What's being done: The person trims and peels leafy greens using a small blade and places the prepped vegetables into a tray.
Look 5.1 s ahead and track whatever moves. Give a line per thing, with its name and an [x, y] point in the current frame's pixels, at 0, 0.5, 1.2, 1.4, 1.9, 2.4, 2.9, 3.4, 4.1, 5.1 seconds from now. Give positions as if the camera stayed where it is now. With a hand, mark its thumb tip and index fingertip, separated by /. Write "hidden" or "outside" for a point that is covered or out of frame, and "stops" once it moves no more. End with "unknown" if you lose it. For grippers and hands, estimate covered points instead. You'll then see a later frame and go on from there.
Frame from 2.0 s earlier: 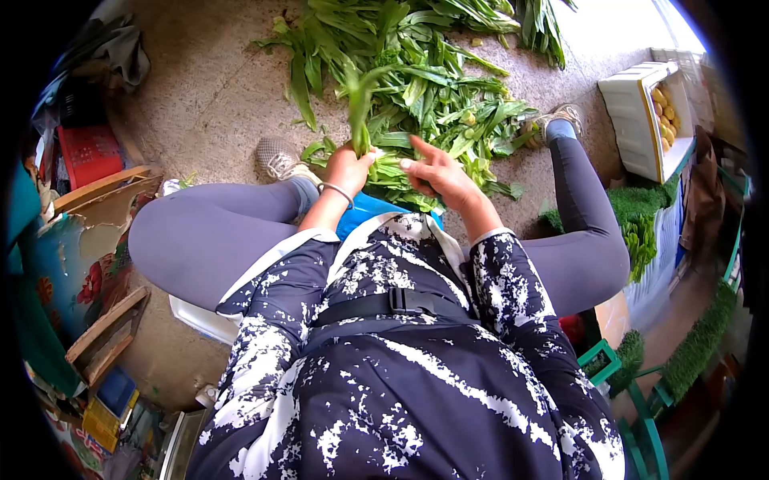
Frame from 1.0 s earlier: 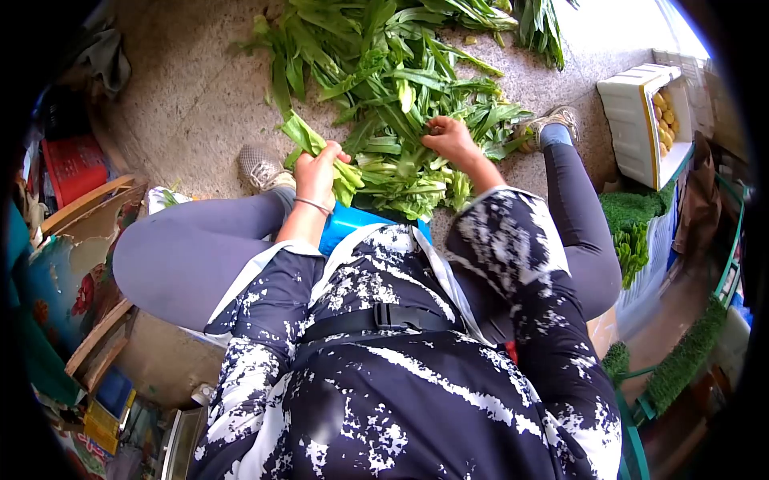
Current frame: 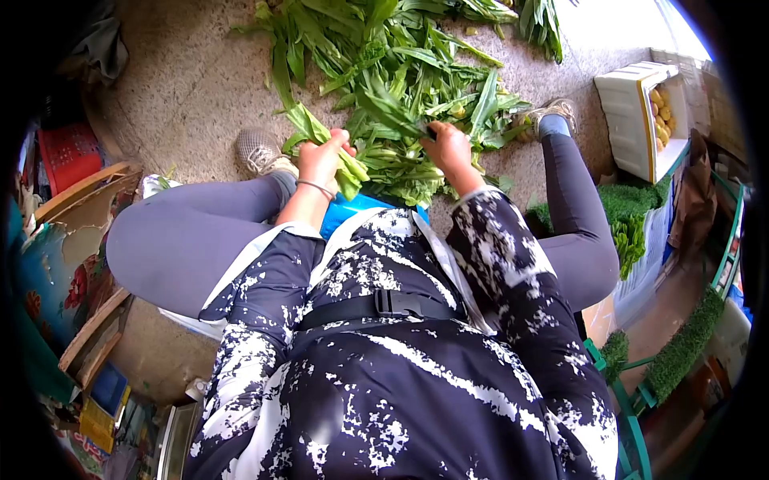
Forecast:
bunch of leafy greens: [324, 146] [334, 144] [330, 130] [357, 135] [376, 146] [363, 150] [364, 146] [360, 128] [647, 247] hidden
small dark knife: [429, 132] [458, 144] [438, 162] [431, 168] [418, 159] hidden hidden hidden hidden outside
left hand: [348, 133]/[343, 132] [345, 127]/[341, 126] [354, 134]/[350, 133] [373, 147]/[370, 139] [390, 164]/[392, 151] [377, 149]/[380, 141] [378, 149]/[379, 142] [332, 108]/[384, 112] [366, 126]/[393, 128] [135, 40]/[148, 28]
right hand: [424, 141]/[429, 131] [434, 138]/[435, 136] [431, 158]/[435, 159] [419, 139]/[414, 129] [400, 134]/[403, 147] [450, 121]/[452, 126] [403, 129]/[414, 133] [364, 162]/[381, 145] [649, 256]/[653, 252] outside

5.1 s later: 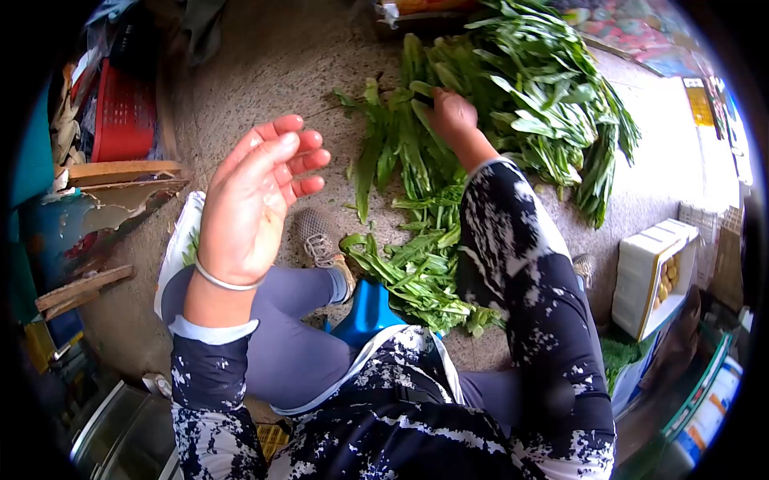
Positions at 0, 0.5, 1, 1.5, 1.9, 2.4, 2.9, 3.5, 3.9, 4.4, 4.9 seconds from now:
small dark knife: [425, 101] hidden hidden hidden [521, 317] hidden hidden [466, 279] [549, 270] [514, 270] [469, 269]
long-leaf lettuce stalk: [430, 110] [431, 135] [483, 276] [473, 291] [444, 313] [400, 291] [359, 216] [369, 218] [357, 270] [363, 228] [395, 251]
left hand: [283, 135]/[298, 120] [376, 183]/[362, 138] [490, 309]/[498, 262] [464, 311]/[492, 283] [466, 338]/[487, 296] [432, 231]/[451, 235] [314, 146]/[330, 154] [352, 166]/[364, 163] [410, 256]/[412, 234] [345, 155]/[344, 153] [387, 213]/[400, 200]
right hand: [429, 108]/[436, 96] [437, 161]/[451, 128] [503, 312]/[515, 281] [507, 324]/[507, 290] [502, 322]/[496, 301] [510, 274]/[510, 275] [477, 280]/[460, 272] [447, 273]/[448, 269] [543, 276]/[552, 272] [502, 286]/[499, 288] [450, 259]/[452, 247]

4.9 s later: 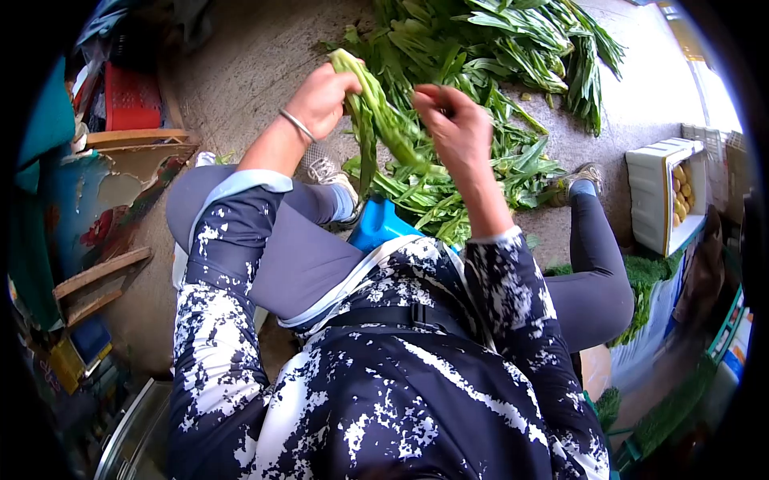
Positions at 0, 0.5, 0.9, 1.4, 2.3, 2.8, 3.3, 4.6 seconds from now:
small dark knife: [445, 112] [430, 74] [423, 58] [439, 52] [465, 100] [475, 109] [483, 117] hidden
long-leaf lettuce stalk: [375, 114] [344, 136] [321, 95] [330, 84] [397, 80] [406, 89] [419, 105] [363, 104]
long-leaf lettuce stalk: hidden hidden [420, 47] [417, 45] [447, 75] [456, 93] [441, 104] [424, 94]
left hand: [360, 78]/[371, 70] [360, 119]/[355, 102] [341, 57]/[334, 50] [349, 60]/[344, 50] [423, 90]/[442, 61] [428, 100]/[454, 84] [429, 116]/[446, 96] [353, 17]/[360, 19]
right hand: [422, 100]/[424, 97] [472, 133]/[479, 135] [433, 64]/[434, 58] [430, 55]/[436, 48] [458, 113]/[471, 73] [500, 117]/[490, 96] [492, 122]/[489, 108] [512, 165]/[513, 173]

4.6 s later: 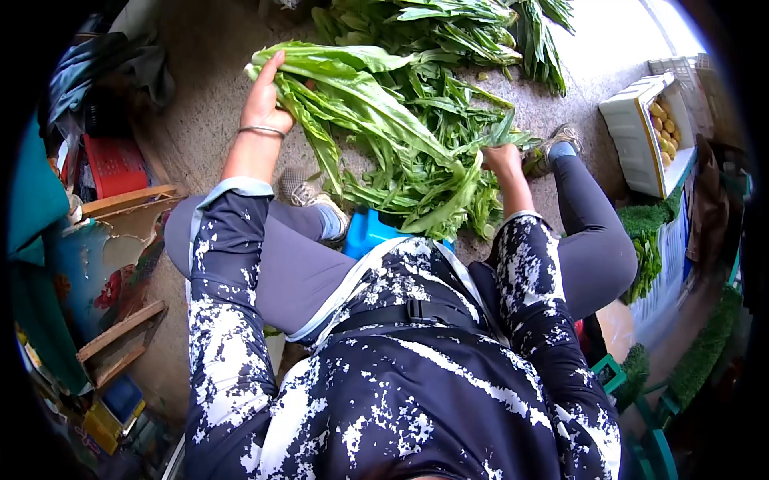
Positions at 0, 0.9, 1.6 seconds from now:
long-leaf lettuce stalk: [315, 126] [333, 134] [299, 125]
long-leaf lettuce stalk: [367, 102] [348, 113] [314, 112]
long-leaf lettuce stalk: hidden [358, 75] [346, 51]
left hand: [283, 51]/[292, 50] [365, 135]/[338, 97] [322, 97]/[314, 89]
right hand: [481, 146]/[484, 153] [371, 95]/[378, 91] [357, 72]/[358, 62]

